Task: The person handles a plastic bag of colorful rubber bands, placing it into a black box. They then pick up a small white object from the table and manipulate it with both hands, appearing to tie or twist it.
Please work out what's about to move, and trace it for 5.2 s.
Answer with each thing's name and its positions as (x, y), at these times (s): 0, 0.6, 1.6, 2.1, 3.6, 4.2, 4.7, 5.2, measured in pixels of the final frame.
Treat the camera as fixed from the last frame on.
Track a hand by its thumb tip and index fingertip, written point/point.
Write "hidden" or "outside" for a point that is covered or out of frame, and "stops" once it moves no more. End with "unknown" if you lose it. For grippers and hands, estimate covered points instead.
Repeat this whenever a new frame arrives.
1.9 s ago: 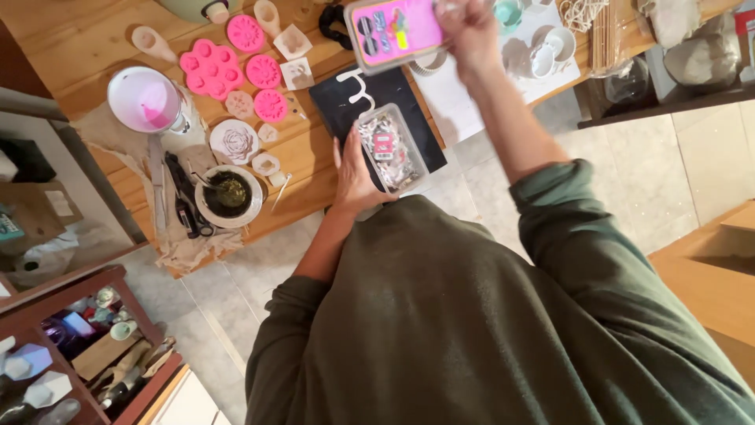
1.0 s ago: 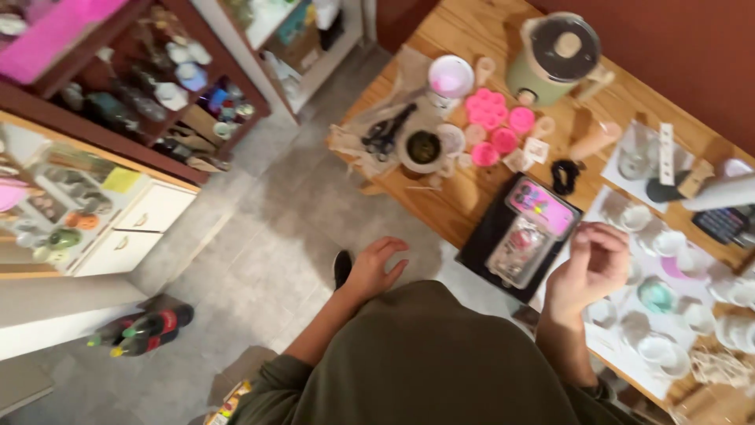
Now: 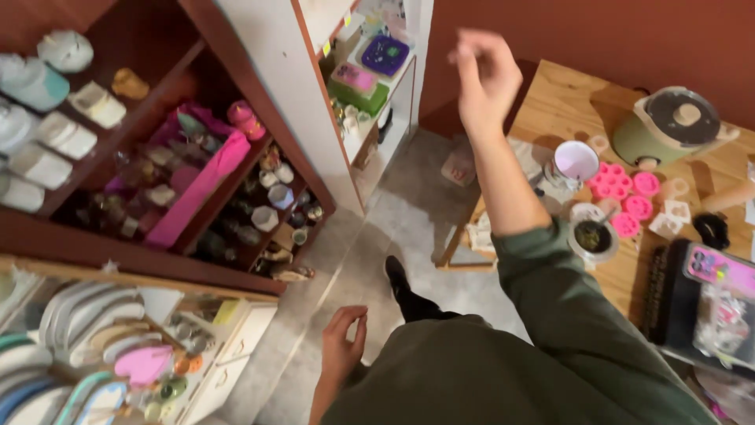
small clear pump bottle: hidden outside (608, 365) outside outside outside outside outside
mate cup with metal straw: (592, 238) (592, 238) (592, 238) (592, 238) (592, 238) (592, 238) (592, 238) (567, 300)
left hand: (364, 321)/(366, 312) (327, 318)/(327, 311) (462, 287)/(473, 282) outside outside outside outside (575, 300)/(541, 295)
right hand: (463, 50)/(463, 37) outside (612, 371)/(632, 371) outside outside outside outside outside

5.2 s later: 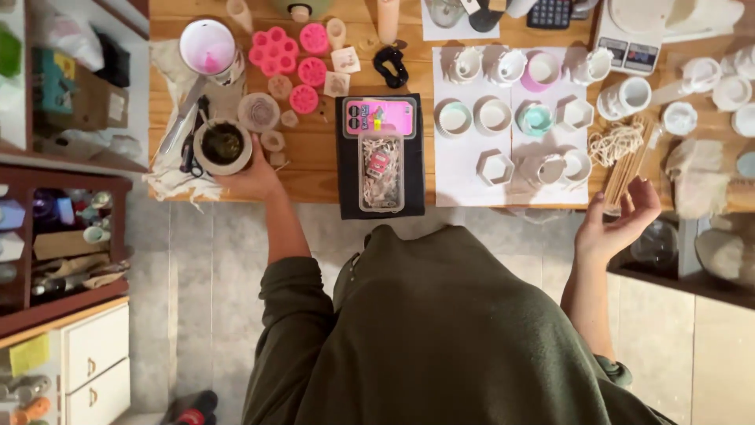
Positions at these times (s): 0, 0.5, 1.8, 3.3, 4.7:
mate cup with metal straw: (223, 145) (224, 180) outside outside (251, 182)
left hand: (253, 135)/(212, 157) (251, 178)/(194, 175) outside outside/(346, 414) (281, 186)/(241, 179)
right hand: (600, 197)/(642, 182) (588, 188)/(627, 167) (559, 151)/(576, 143) (560, 161)/(576, 155) (658, 257)/(707, 249)

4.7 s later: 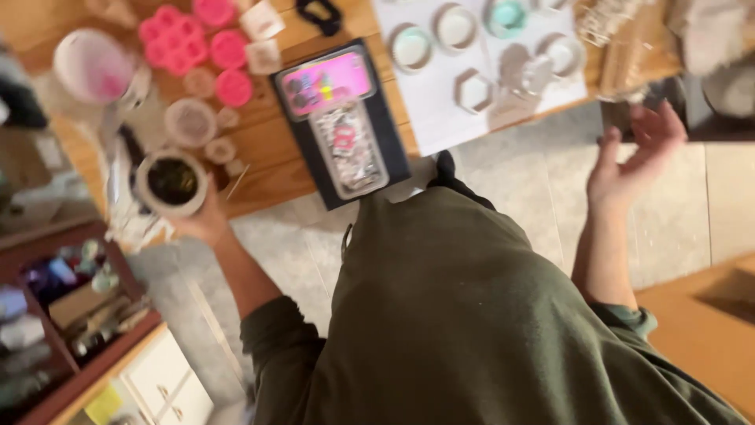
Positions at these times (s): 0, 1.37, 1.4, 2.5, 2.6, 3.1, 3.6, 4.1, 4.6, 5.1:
mate cup with metal straw: (172, 183) hidden hidden (164, 134) stops
small clear plastic bag with pink label: (343, 139) (343, 139) (343, 139) (343, 139) (315, 130) (414, 115) (453, 120) (486, 128) (493, 124) (519, 125)
left hand: (208, 176)/(158, 183) (490, 168)/(486, 165) (486, 170)/(482, 167) (295, 155)/(291, 147) (308, 146)/(302, 141) (437, 113)/(423, 114) (456, 98)/(453, 110) (508, 124)/(524, 114) (507, 125)/(516, 115) (519, 124)/(528, 117)
right hand: (612, 130)/(660, 105) (588, 80)/(595, 72) (588, 80)/(594, 72) (594, 66)/(595, 58) (583, 68)/(584, 60) (430, 118)/(426, 101) (481, 127)/(484, 97) (513, 134)/(520, 93) (513, 125)/(517, 99) (552, 127)/(556, 106)

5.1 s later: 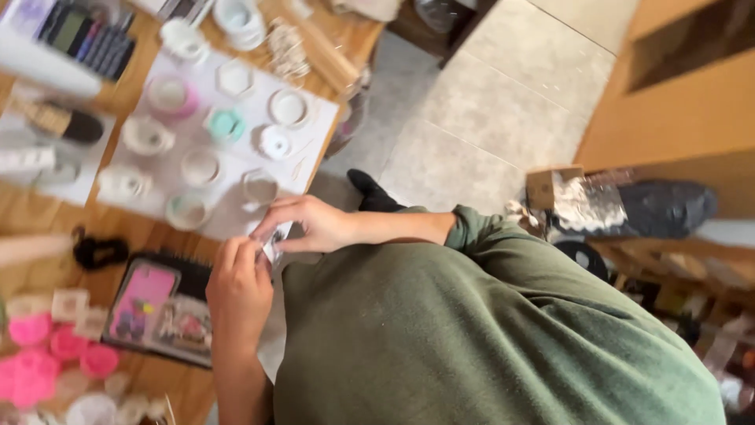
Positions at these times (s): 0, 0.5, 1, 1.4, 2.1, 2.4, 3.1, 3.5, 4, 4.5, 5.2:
small clear plastic bag with pink label: (274, 244) (269, 248) (229, 234) (233, 324) (205, 326) (204, 325) (176, 328) (172, 326) (180, 313) (188, 297) (188, 297)
left hand: (262, 258)/(260, 250) (206, 287)/(194, 290) outside (207, 412)/(203, 394) (187, 357)/(183, 353) (179, 352)/(176, 347) (163, 357)/(157, 354) (163, 345)/(123, 347) (144, 320)/(157, 317) (288, 229)/(292, 212) (260, 198)/(261, 195)
right hand: (271, 252)/(257, 239) (280, 246)/(273, 239) (229, 254)/(205, 235) (218, 335)/(207, 338) (143, 328)/(138, 328) (137, 326)/(123, 322) (150, 326)/(141, 326) (136, 295)/(139, 293) (269, 215)/(267, 215) (312, 141)/(316, 137) (305, 134)/(309, 129)

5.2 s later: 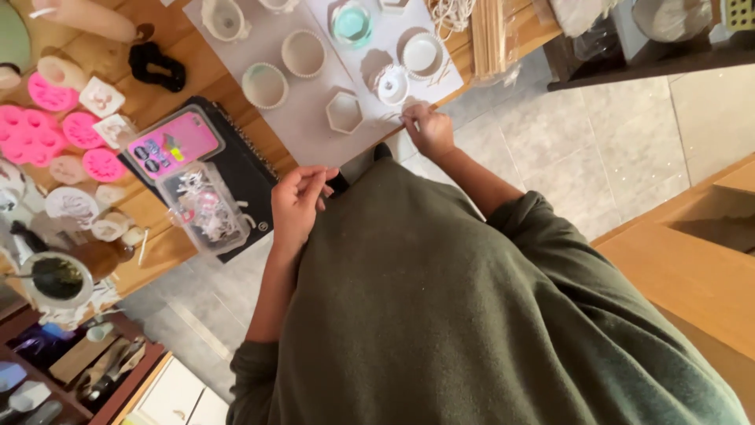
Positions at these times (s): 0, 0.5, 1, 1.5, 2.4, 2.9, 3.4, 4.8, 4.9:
short white candle wick: (399, 128) (395, 144) (314, 222) (343, 214) (363, 198) (358, 209) (357, 225) stops
small metal wick tab: hidden hidden hidden (337, 194) (348, 181) (354, 174) (356, 191) (353, 194) (352, 195)
left hand: (323, 174)/(326, 169) (311, 173)/(314, 151) (325, 194)/(330, 154) (342, 203)/(347, 159) (354, 195)/(313, 134) (361, 186)/(350, 169) (368, 204)/(354, 185) (360, 203)/(348, 188) (357, 208)/(347, 193)
right hand: (402, 118)/(408, 116) (402, 142)/(408, 138) (328, 227)/(322, 208) (351, 199)/(343, 195) (365, 187)/(366, 184) (399, 136)/(380, 143) (395, 187)/(392, 184) (382, 198)/(390, 193) (394, 195)/(401, 192)

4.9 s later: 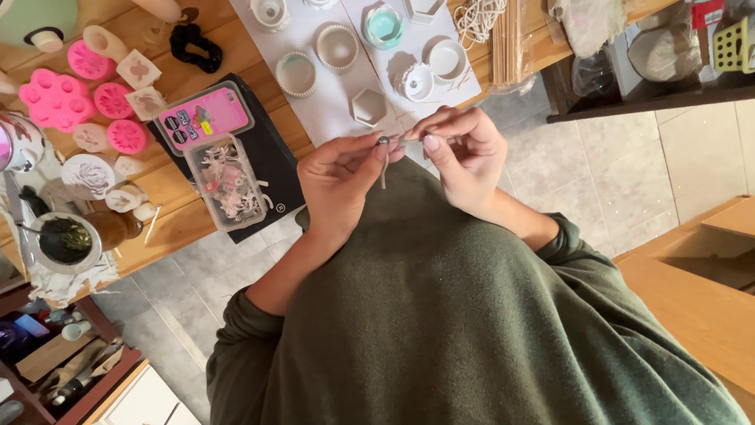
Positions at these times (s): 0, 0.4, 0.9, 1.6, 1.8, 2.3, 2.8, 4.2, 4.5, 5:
short white candle wick: (385, 168) (388, 170) (388, 171) (389, 165) (389, 165) (391, 157) stops
right hand: (426, 137)/(432, 135) (416, 136)/(424, 136) (414, 149)/(424, 151) (403, 146)/(414, 149) (405, 151)/(415, 149) (429, 134)/(440, 133) (422, 136)/(438, 134) (420, 140)/(436, 138) (416, 141)/(434, 137) (409, 144)/(428, 149)

